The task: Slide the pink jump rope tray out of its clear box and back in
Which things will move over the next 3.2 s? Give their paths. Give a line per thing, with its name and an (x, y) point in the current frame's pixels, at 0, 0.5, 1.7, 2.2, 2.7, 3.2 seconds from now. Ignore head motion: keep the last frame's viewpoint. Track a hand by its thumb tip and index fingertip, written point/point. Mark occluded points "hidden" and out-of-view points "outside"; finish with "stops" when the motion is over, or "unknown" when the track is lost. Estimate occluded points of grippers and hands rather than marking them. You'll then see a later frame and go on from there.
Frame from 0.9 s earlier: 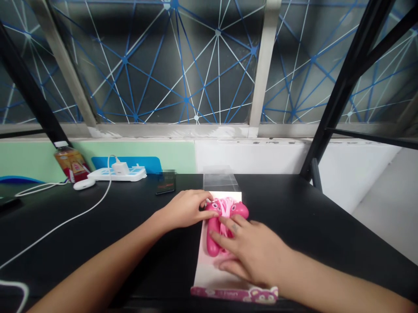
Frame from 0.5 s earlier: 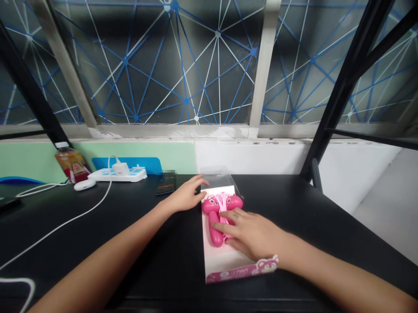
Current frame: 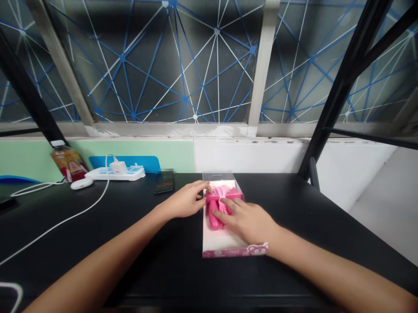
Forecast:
pink jump rope tray: (229, 219) (225, 216) (220, 197) stops
clear plastic box: (222, 186) (223, 187) (220, 193) stops
left hand: (206, 198)/(212, 196) (205, 199)/(215, 193) (206, 207)/(210, 199) (206, 207)/(211, 199) (207, 207)/(211, 200) (211, 209)/(215, 195)
right hand: (228, 221)/(215, 211) (223, 291)/(212, 256) (239, 205)/(235, 199) (241, 207)/(236, 199) (235, 228)/(232, 214) (235, 207)/(230, 194)

